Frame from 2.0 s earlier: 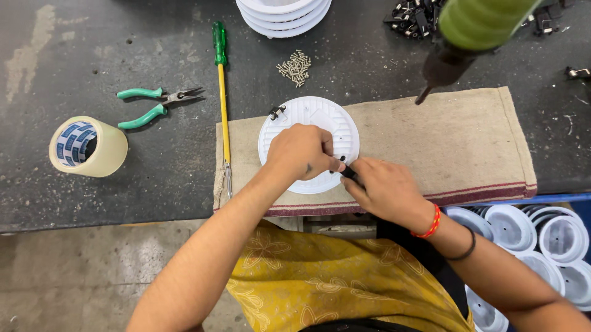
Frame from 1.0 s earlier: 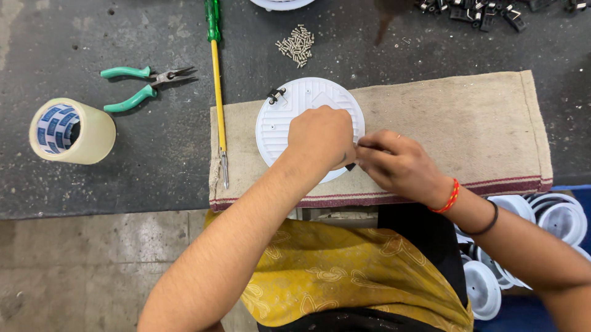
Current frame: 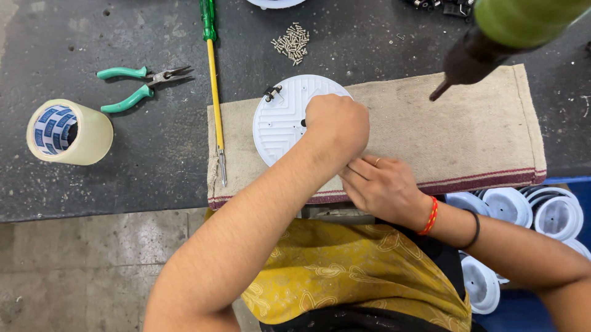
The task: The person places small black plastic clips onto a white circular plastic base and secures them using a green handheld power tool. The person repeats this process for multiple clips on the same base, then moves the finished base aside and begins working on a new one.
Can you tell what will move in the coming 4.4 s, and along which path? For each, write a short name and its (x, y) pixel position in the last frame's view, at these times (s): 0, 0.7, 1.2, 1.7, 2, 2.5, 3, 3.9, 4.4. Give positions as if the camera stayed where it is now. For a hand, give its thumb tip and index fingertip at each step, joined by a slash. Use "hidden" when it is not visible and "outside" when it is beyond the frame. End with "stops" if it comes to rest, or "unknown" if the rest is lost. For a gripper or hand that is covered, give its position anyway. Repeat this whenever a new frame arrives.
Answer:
green handheld power screwdriver: (508, 28) (508, 28) (508, 28) (508, 28) (508, 28) (508, 28) (508, 28) (533, 7) (492, 85)
left hand: (348, 133)/(348, 133) (346, 151)/(337, 151) (344, 155)/(334, 152) (345, 157)/(335, 156) stops
right hand: (346, 182)/(342, 171) (365, 67)/(362, 60) (311, 57)/(307, 49) (312, 58)/(314, 54) (324, 65)/(327, 58) (359, 154)/(354, 145) (358, 152)/(353, 146) (418, 126)/(427, 110) (412, 93)/(442, 70)

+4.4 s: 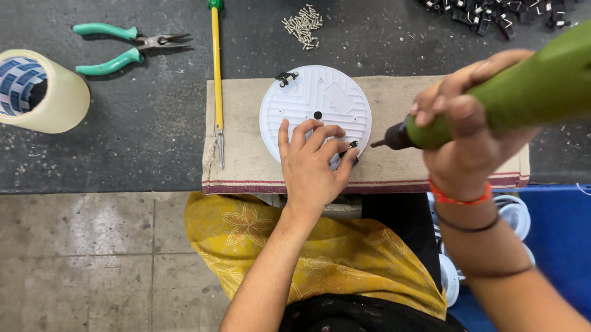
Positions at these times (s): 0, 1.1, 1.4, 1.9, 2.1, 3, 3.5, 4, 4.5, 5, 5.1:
green handheld power screwdriver: (508, 97) (478, 109) (461, 97) (487, 37) (519, 34) (549, 31) (535, 47) (526, 66) (480, 97) (465, 103) (466, 96)
small silver screw: hidden hidden hidden hidden hidden hidden (344, 150) (345, 148) (339, 154) (332, 155) (331, 155)
left hand: (355, 152)/(346, 152) (354, 151)/(345, 151) (353, 149)/(344, 150) (352, 147)/(344, 144) (325, 123)/(327, 118) (286, 35)/(285, 32) (339, 153)/(339, 146) (342, 157)/(339, 149) (345, 162)/(331, 131) stops
right hand: (459, 93)/(485, 74) (429, 110)/(457, 91) (403, 110)/(432, 91) (392, 95)/(415, 71) (433, 80)/(443, 57) (470, 73)/(486, 45) (454, 86)/(474, 55) (437, 101)/(455, 69) (391, 122)/(412, 96) (370, 121)/(401, 102) (365, 121)/(396, 104)

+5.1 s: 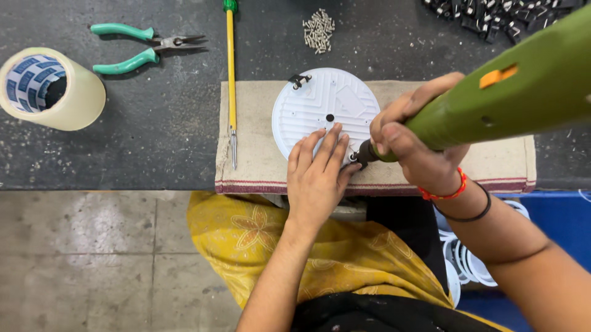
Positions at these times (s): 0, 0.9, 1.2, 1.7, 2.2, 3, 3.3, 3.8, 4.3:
white circular plastic base: (327, 120) (345, 158) (364, 178) (375, 183) outside outside stops
green handheld power screwdriver: (494, 100) (563, 39) outside stops
small black plastic clip: (357, 160) (365, 199) (364, 214) (364, 217) hidden hidden hidden hidden hidden
left hand: (357, 164)/(344, 135) (361, 208)/(363, 187) (394, 231)/(369, 193) (381, 263)/(357, 198) (305, 193)/(309, 176) (339, 147)/(329, 134) (337, 157)/(324, 144) (326, 154)/(316, 139) (334, 164)/(321, 148)
right hand: (388, 123)/(419, 107) (491, 73)/(503, 26) (447, 207)/(444, 99) (386, 194)/(389, 175) outside outside (490, 121)/(496, 118) (479, 132)/(481, 128) (492, 134)/(494, 135)

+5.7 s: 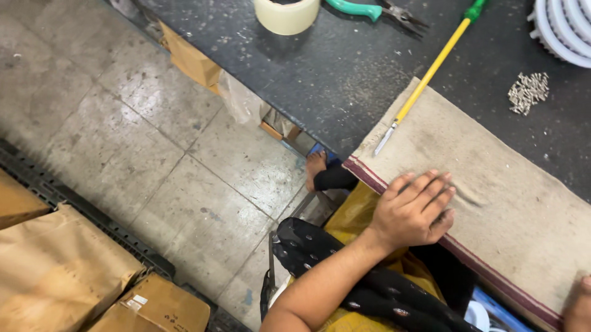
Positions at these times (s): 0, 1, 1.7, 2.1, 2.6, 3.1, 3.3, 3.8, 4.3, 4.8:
white circular plastic base: outside outside outside (479, 186) (490, 204) (497, 192) stops
left hand: (452, 209)/(449, 188) (473, 187)/(485, 161) outside (459, 123)/(462, 129) (487, 203)/(480, 158) (486, 197)/(488, 152) (500, 203)/(482, 154) (497, 199)/(478, 154) (493, 196)/(477, 154) (487, 193)/(482, 154)
right hand: (573, 274)/(570, 272) (573, 256)/(585, 261) outside outside outside outside outside outside outside outside

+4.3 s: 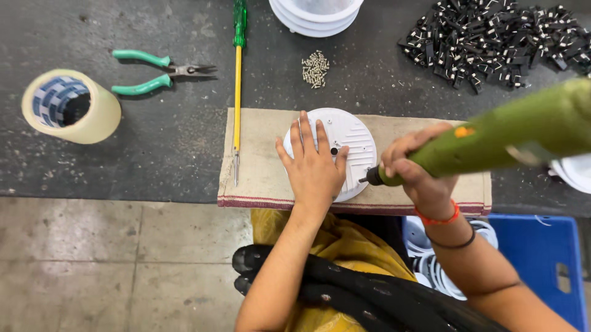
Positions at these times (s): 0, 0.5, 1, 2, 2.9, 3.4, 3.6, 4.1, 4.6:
green handheld power screwdriver: (494, 136) outside (537, 49) stops
small black plastic clip: hidden hidden (498, 78) (372, 195) (357, 197) (362, 202) (365, 217) (363, 192) (354, 180)
left hand: (346, 149)/(317, 123) (339, 150)/(317, 123) (338, 148)/(317, 121) (367, 201)/(368, 186) (348, 201)/(347, 197) (347, 202)/(354, 205) (359, 225)/(361, 223) (356, 194)/(337, 191) (348, 176)/(333, 164)
right hand: (397, 164)/(418, 138) (398, 159)/(412, 132) (477, 76)/(493, 70) (375, 202)/(372, 190) (369, 199)/(369, 192) (371, 208)/(365, 208) (374, 222)/(371, 225) (354, 203)/(360, 196) (349, 190)/(359, 181)

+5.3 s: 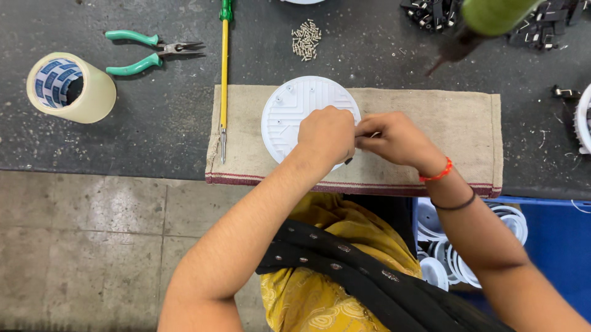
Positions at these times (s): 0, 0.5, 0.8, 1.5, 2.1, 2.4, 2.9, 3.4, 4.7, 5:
green handheld power screwdriver: (488, 18) (488, 18) (488, 18) (488, 18) (488, 18) (488, 18) (488, 18) (500, 24) (443, 103) (432, 97)
small black plastic clip: (349, 158) (348, 152) (348, 148) (348, 143) stops
left hand: (346, 143)/(340, 136) (342, 151)/(339, 145) (348, 149)/(340, 151) (342, 147)/(340, 144) (342, 145)/(340, 142) (341, 146)/(340, 143) (342, 146)/(339, 142) (342, 145)/(341, 143) stops
right hand: (359, 143)/(353, 136) (356, 130)/(353, 128) (322, 60)/(323, 49) (360, 144)/(354, 138) (355, 143)/(352, 136) (356, 143)/(355, 134) (363, 153)/(353, 146) (455, 72)/(473, 52) (384, 107)/(414, 93) (381, 105)/(410, 89)

